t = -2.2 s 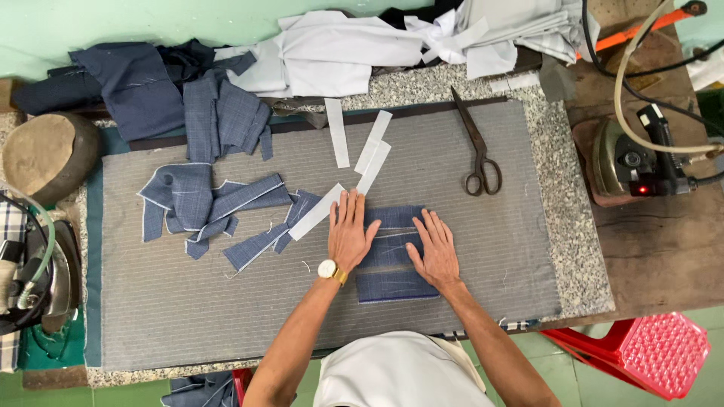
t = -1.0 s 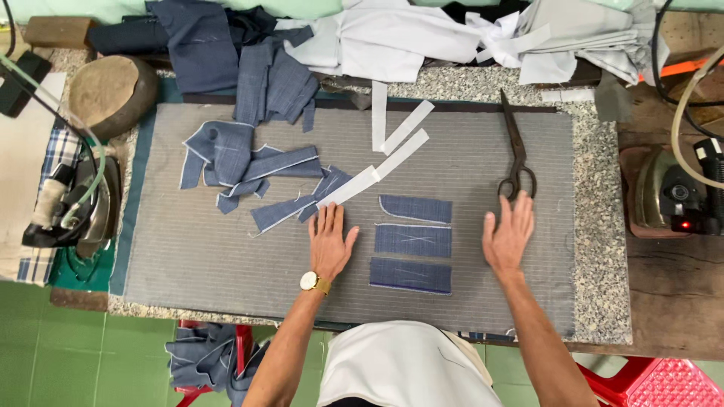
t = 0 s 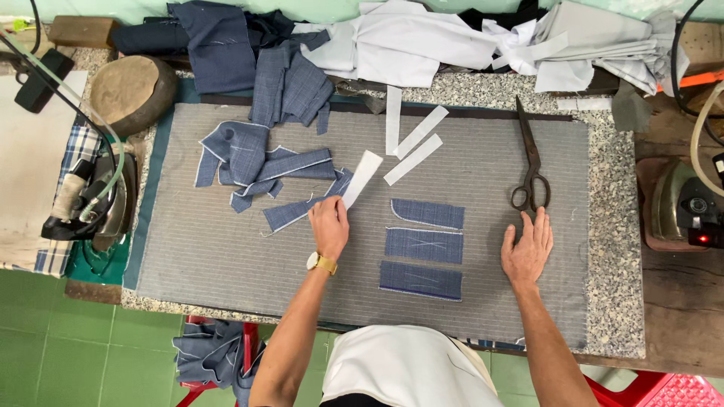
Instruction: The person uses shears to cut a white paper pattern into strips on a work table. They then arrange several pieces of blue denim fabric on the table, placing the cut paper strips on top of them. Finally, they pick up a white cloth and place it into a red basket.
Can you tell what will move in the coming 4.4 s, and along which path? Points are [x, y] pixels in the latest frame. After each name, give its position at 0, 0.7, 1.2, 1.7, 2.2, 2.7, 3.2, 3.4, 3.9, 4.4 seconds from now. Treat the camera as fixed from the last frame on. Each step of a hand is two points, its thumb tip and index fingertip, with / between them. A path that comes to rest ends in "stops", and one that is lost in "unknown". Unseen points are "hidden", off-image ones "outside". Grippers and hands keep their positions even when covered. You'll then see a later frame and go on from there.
large dark tailor's shears: [533, 161] [533, 161] [533, 161] [533, 161] [531, 161] [543, 189] [497, 248] [481, 240] [470, 235] [560, 202]
tapered blue denim piece: [291, 213] [291, 213] [291, 213] [291, 213] [355, 182] [494, 166] [476, 171] stops
left hand: [340, 202]/[341, 200] [309, 213]/[301, 205] [291, 201]/[290, 202] [268, 240]/[265, 234] [360, 177]/[361, 176] [453, 169]/[453, 171] [435, 179]/[433, 180] [436, 180]/[433, 180] [434, 181]/[432, 181] [354, 223]/[351, 229]
right hand: [510, 226]/[523, 212] [512, 227]/[523, 212] [513, 227]/[524, 211] [513, 222]/[523, 210] [518, 204]/[524, 193] [532, 230]/[540, 210] [506, 266]/[491, 264] [485, 260]/[480, 256] [469, 261]/[471, 249] [534, 235]/[555, 221]

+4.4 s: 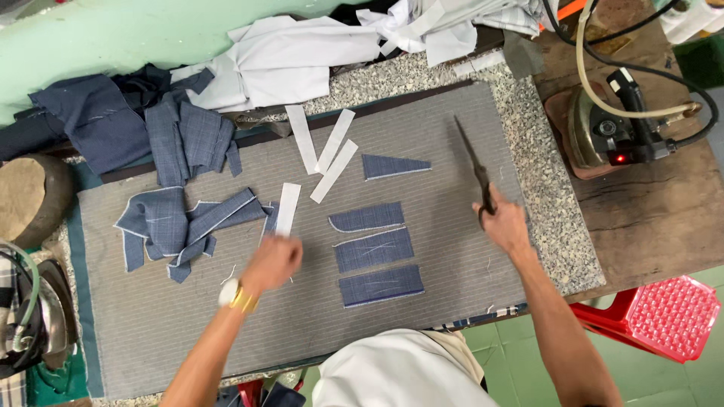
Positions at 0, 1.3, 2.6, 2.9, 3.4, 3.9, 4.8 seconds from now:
tapered blue denim piece: [393, 166] [372, 183] stops
tapered blue denim piece: [269, 223] [269, 223] [266, 235] [266, 231] [297, 196] [372, 182] [377, 178]
left hand: [298, 255]/[297, 262] [371, 219]/[356, 195] [267, 257]/[250, 247] [254, 247]/[253, 248] [311, 196]/[310, 190] [348, 186]/[340, 175] [259, 281]/[248, 271]
right hand: [468, 210]/[484, 188] [475, 210]/[479, 188] [467, 208]/[470, 193] stops

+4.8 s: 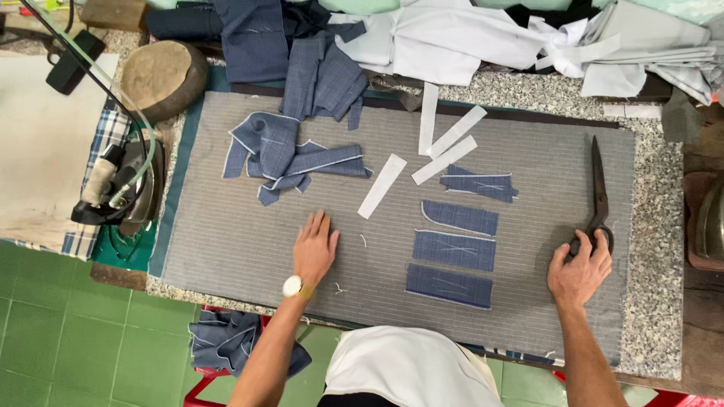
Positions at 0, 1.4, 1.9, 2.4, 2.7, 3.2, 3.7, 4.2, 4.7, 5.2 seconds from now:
wide white paper strip: [382, 187] [382, 187] [382, 187] [382, 187] [382, 187] [382, 187] [385, 181] [388, 176] [391, 170] [418, 136]
narrow white paper strip: [428, 119] [428, 119] [428, 119] [428, 119] [428, 119] [428, 119] [436, 123] [443, 128] stops
dark olive fabric scrap: [396, 90] [396, 90] [396, 90] [398, 98] [377, 22] [384, 37] stops
left hand: [337, 233]/[328, 219] [360, 207]/[351, 193] [367, 159]/[360, 146] [398, 103]/[395, 101] [379, 40]/outside [431, 154]/[428, 133] [435, 164]/[434, 143] [420, 156]/[418, 148] [390, 183]/[383, 176] [411, 144]/[410, 146]

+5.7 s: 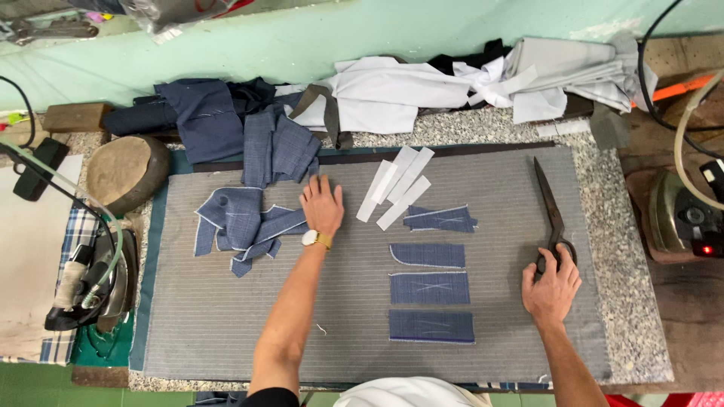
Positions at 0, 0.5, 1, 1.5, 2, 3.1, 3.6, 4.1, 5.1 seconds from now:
left hand: [340, 186]/[325, 175] [326, 180]/[310, 164] [361, 253]/[354, 242] [364, 260]/[355, 245] [365, 257]/[356, 243] [361, 258]/[353, 243] [363, 257]/[355, 242] [362, 258]/[353, 243] [393, 93]/[394, 78]
right hand: [534, 265]/[542, 250] [534, 263]/[541, 249] [533, 264]/[541, 249] [531, 267]/[540, 251] [535, 266]/[542, 250] [533, 266]/[540, 250] [535, 265]/[540, 251] [511, 221]/[517, 205] [493, 206]/[502, 191]

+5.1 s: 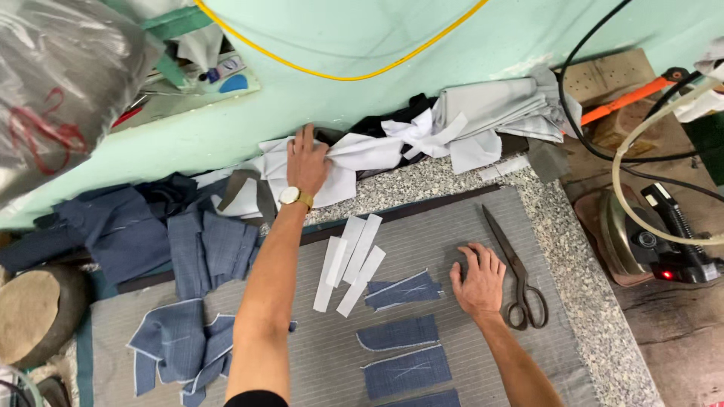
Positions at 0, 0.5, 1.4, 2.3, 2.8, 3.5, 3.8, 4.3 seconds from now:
large crumpled white cloth: [334, 162] [303, 155] [281, 166] [289, 176] [295, 174] [295, 175] [304, 175] [304, 175]
left hand: [328, 163]/[325, 148] [252, 124]/[252, 112] [290, 168]/[291, 168] [321, 202]/[320, 197] [321, 206]/[321, 194] [252, 212]/[246, 196] [243, 200]/[240, 197] [246, 199]/[243, 205]

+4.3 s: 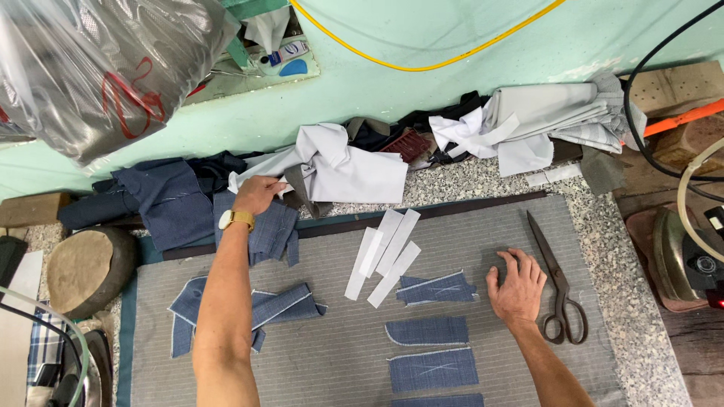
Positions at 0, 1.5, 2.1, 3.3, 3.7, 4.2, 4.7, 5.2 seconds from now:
folded rectangular white cloth: [278, 185] [258, 196] [403, 278] [417, 356] [418, 357] [372, 362] stops
left hand: [288, 184]/[284, 190] [251, 158]/[244, 165] [385, 254]/[395, 261] [437, 363]/[408, 358] [399, 356]/[398, 350] [254, 378]/[255, 370] [395, 366]/[388, 369] [409, 360]/[410, 362]
right hand: [494, 269]/[501, 254] [493, 269]/[500, 253] [487, 274]/[492, 261] [452, 367]/[453, 367] [468, 373]/[464, 363] [486, 366]/[478, 356] [469, 368]/[472, 362] [471, 359]/[473, 363]

